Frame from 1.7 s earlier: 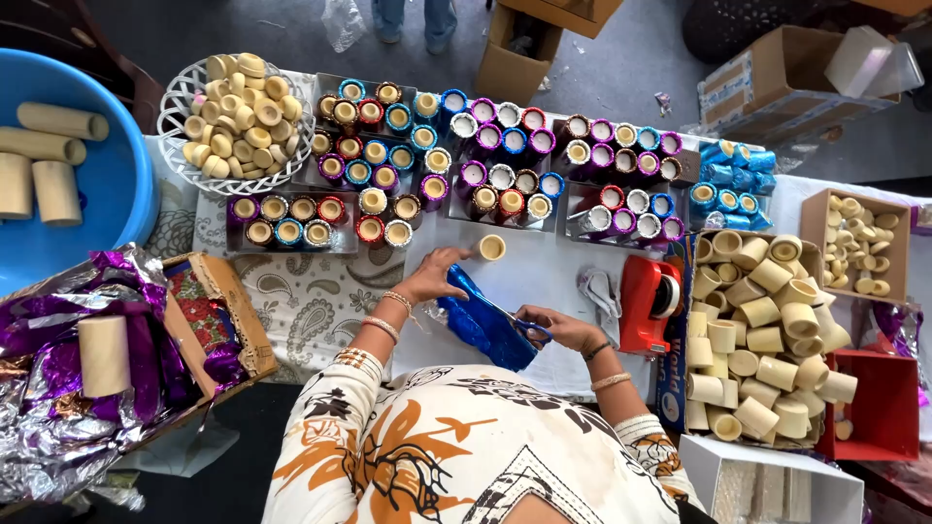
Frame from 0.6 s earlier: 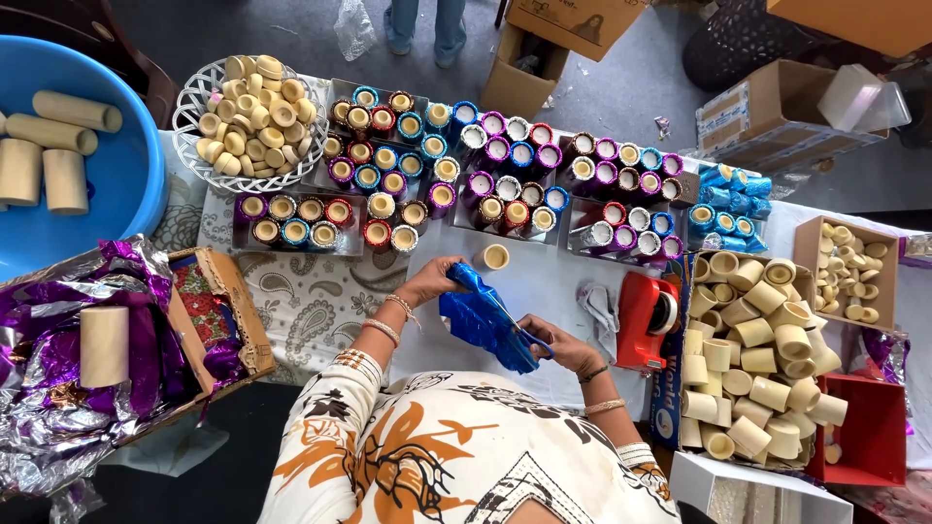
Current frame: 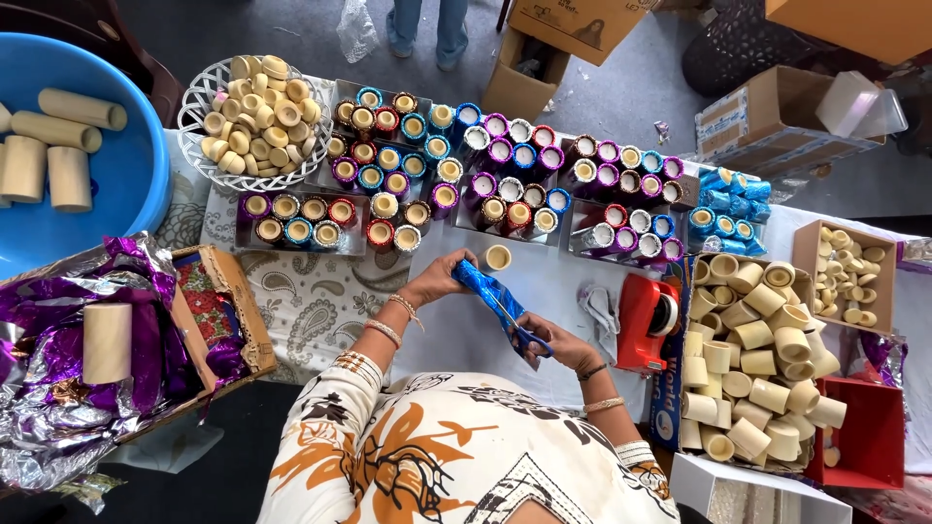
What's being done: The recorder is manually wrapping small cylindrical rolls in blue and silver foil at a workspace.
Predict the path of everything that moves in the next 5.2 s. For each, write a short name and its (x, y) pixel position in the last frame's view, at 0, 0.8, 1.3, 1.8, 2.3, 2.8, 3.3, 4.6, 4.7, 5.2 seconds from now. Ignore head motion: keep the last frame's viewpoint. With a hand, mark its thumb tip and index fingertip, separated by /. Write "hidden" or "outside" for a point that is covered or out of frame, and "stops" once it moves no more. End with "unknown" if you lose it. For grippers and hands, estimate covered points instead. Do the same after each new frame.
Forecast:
blue-handled scissors: (521, 332) (510, 327) (508, 323) (508, 321) (508, 322) (507, 320) (571, 320) (561, 334) stops
larger blue and silver foil sheet: (491, 301) (487, 295) (487, 296) (487, 295) (488, 299) (488, 301) (480, 297) (494, 298) (524, 297) (530, 341)
smaller blue and silver foil sheet: hidden hidden hidden hidden hidden hidden hidden (429, 303) (441, 301) (459, 299)
left hand: (479, 291)/(476, 271) (482, 297)/(479, 266) (484, 300)/(483, 268) (488, 304)/(494, 258) (489, 305)/(498, 242) (490, 313)/(503, 254) (461, 277)/(461, 259) (432, 288)/(426, 285) (424, 284)/(421, 280) (417, 285)/(400, 265)
right hand: (528, 347)/(512, 331) (514, 339)/(506, 323) (512, 338)/(505, 322) (513, 337)/(506, 321) (513, 345)/(505, 323) (514, 344)/(507, 323) (557, 316)/(576, 300) (539, 279)/(548, 280) (567, 287)/(576, 286) (567, 314)/(571, 315)

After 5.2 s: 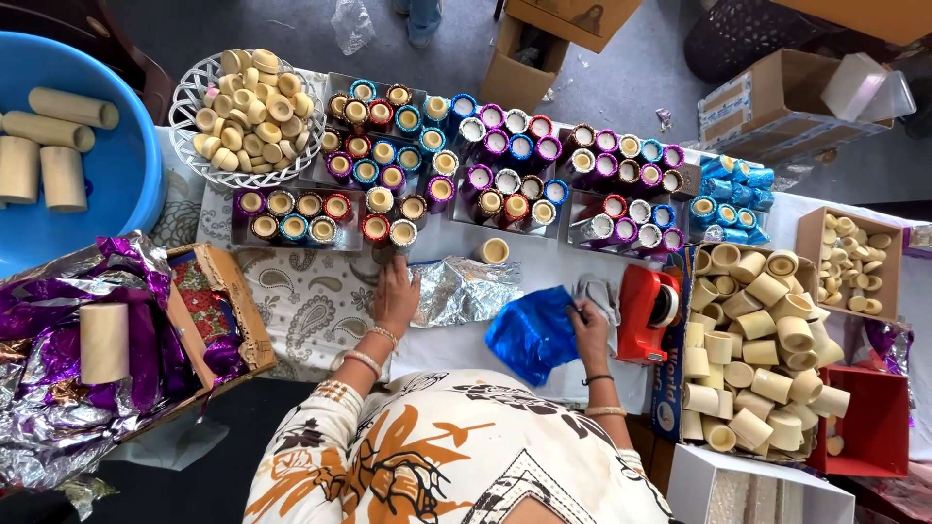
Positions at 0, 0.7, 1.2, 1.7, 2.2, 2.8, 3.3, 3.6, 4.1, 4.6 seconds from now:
larger blue and silver foil sheet: (533, 333) (482, 298) (471, 290) (519, 313) (525, 343) (377, 323) stops
smaller blue and silver foil sheet: (462, 291) (431, 278) (431, 278) (461, 284) (458, 294) (394, 290) (342, 291) (337, 278) (326, 298) (341, 301)
left hand: (419, 277)/(402, 258) (449, 278)/(457, 271) (466, 292)/(455, 269) (435, 269)/(445, 253) (447, 265)/(448, 258) (355, 290)/(357, 289) (293, 276)/(300, 273) (347, 288)/(338, 271) (367, 316)/(360, 295) (336, 294)/(318, 273)
right hand: (571, 306)/(575, 307) (497, 269)/(492, 271) (481, 278)/(482, 268) (540, 289)/(544, 286) (525, 316)/(533, 308) (421, 287)/(427, 257) (388, 271)/(377, 262) (393, 272)/(386, 265) (360, 261)/(348, 246) (352, 248)/(338, 233)

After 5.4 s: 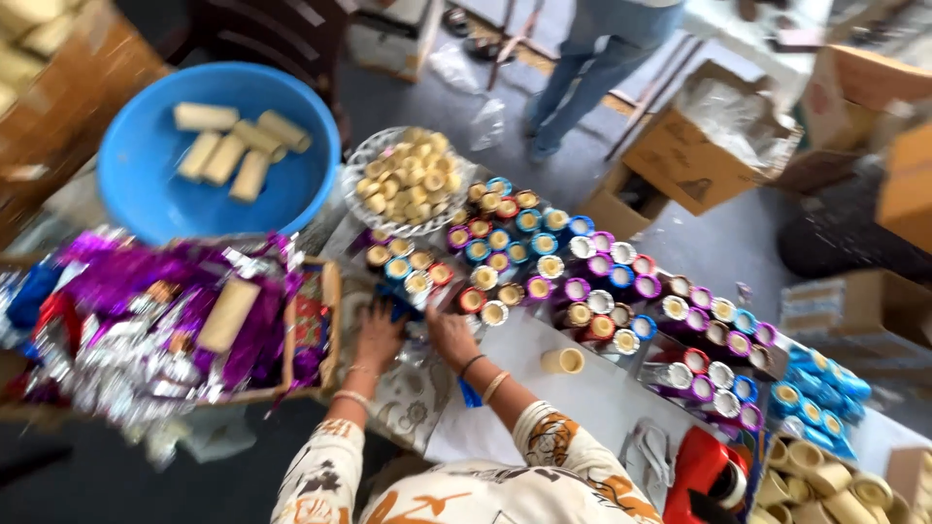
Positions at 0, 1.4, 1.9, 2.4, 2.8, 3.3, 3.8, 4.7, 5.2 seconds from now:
larger blue and silver foil sheet: (470, 390) (651, 413) (646, 403) (652, 406) (642, 399) (641, 400) (701, 470) (619, 430) (614, 429)
left hand: (405, 332)/(408, 310) (586, 372)/(594, 362) (593, 341)/(594, 334) (574, 384)/(587, 361) (570, 362)/(576, 345) (553, 366)/(558, 351) (614, 411)/(644, 383) (571, 389)/(569, 388) (572, 386)/(573, 390)
right hand: (434, 323)/(433, 311) (656, 415)/(655, 402) (644, 395)/(654, 381) (666, 377)/(665, 377) (673, 398)/(641, 383) (636, 393)/(641, 384) (624, 416)/(631, 402) (589, 388)/(589, 382) (591, 394)/(593, 395)

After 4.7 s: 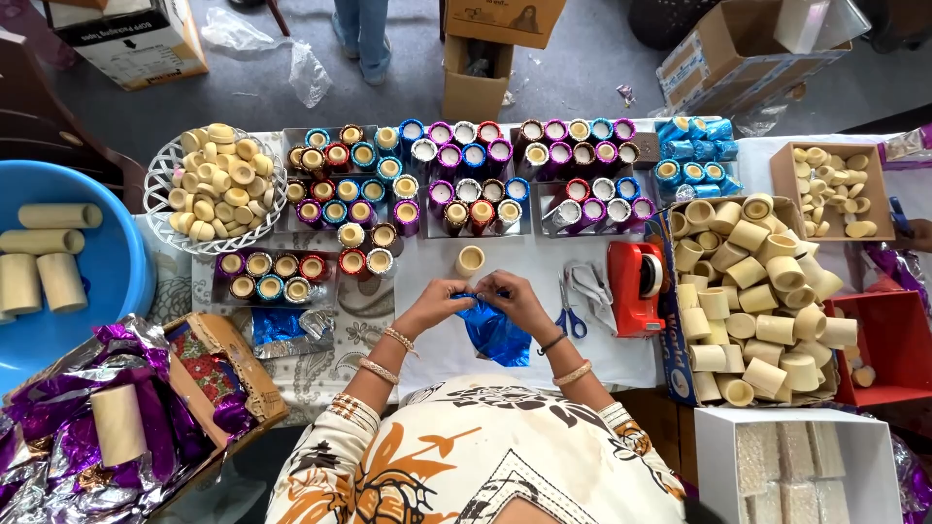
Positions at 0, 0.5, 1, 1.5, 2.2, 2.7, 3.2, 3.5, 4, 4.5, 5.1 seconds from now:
larger blue and silver foil sheet: (495, 330) (486, 336) (486, 331) (491, 297) (513, 300) (494, 315) (533, 332) (528, 337) (498, 329) (492, 292) (503, 298)
left hand: (473, 303)/(474, 302) (471, 300)/(476, 303) (466, 298)/(471, 301) (473, 290)/(473, 284) (476, 294)/(482, 287) (486, 296)/(489, 288) (500, 348)/(500, 313) (490, 333)/(504, 306) (456, 331)/(463, 300) (464, 294)/(471, 285) (490, 296)/(490, 290)
right hand: (481, 296)/(478, 290) (481, 302)/(484, 302) (503, 304)/(510, 303) (494, 298)/(505, 297) (502, 287)/(510, 270) (500, 290)/(500, 282) (544, 300)/(549, 294) (541, 309)/(553, 289) (512, 301)/(514, 293) (498, 297)/(497, 298) (497, 300)/(497, 295)

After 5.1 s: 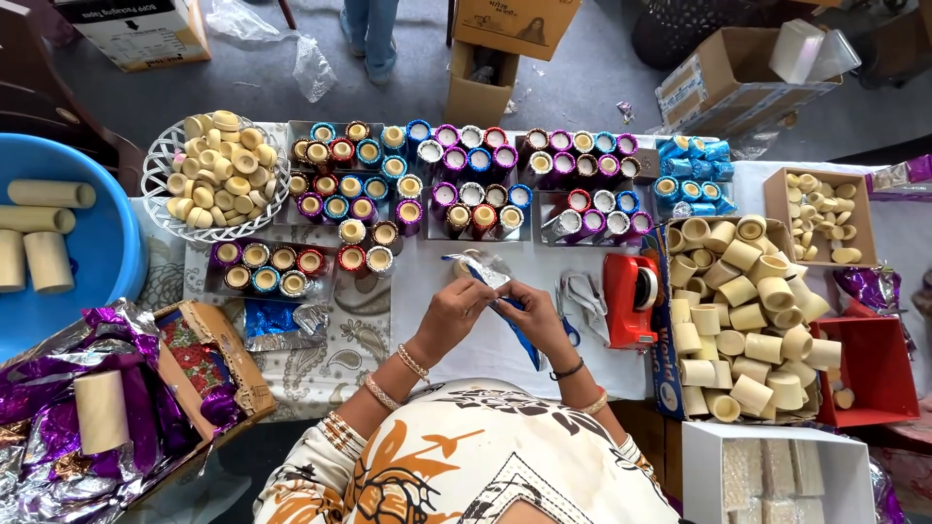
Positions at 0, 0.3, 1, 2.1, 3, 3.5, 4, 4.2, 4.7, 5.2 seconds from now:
larger blue and silver foil sheet: (502, 303) (511, 314) (526, 315) (520, 342) (503, 345) (503, 347) (500, 348) (502, 347) (505, 340) (524, 326)
left hand: (490, 299)/(491, 293) (486, 300)/(485, 294) (370, 365)/(383, 355) (498, 313)/(500, 301) (492, 312)/(493, 304) (491, 314)/(492, 312) (491, 317)/(493, 320) (493, 319)/(494, 322) (491, 314)/(494, 317) (490, 315)/(494, 306)
right hand: (495, 304)/(495, 299) (507, 302)/(503, 300) (518, 298)/(513, 292) (519, 303)/(513, 293) (505, 300)/(503, 297) (501, 307)/(503, 305) (503, 314)/(504, 314) (503, 317)/(506, 318) (519, 324)/(525, 323) (517, 311)/(519, 288)

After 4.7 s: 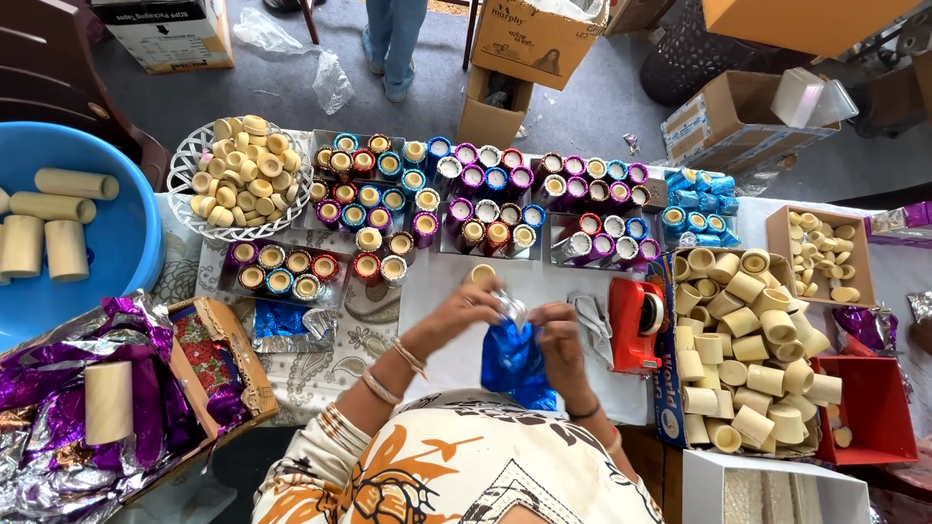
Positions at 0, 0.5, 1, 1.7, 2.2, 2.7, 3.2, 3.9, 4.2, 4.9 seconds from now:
larger blue and silver foil sheet: (515, 352) (536, 339) (534, 354) (521, 355) (526, 356) (529, 357) (535, 346) (527, 348) (513, 329) (485, 305)
left hand: (502, 327)/(504, 330) (502, 327)/(507, 318) (503, 327)/(502, 318) (511, 328)/(510, 329) (517, 334)/(516, 336) (518, 337)/(518, 340) (505, 326)/(505, 322) (499, 316)/(488, 306) (480, 294)/(478, 272) (433, 283)/(432, 267)
right hand: (531, 336)/(537, 336) (529, 324)/(532, 301) (519, 328)/(519, 313) (519, 331)/(524, 326) (528, 345)/(524, 345) (527, 349)/(523, 350) (564, 326)/(570, 322) (539, 304)/(537, 317) (527, 315)/(528, 299) (536, 284)/(536, 280)

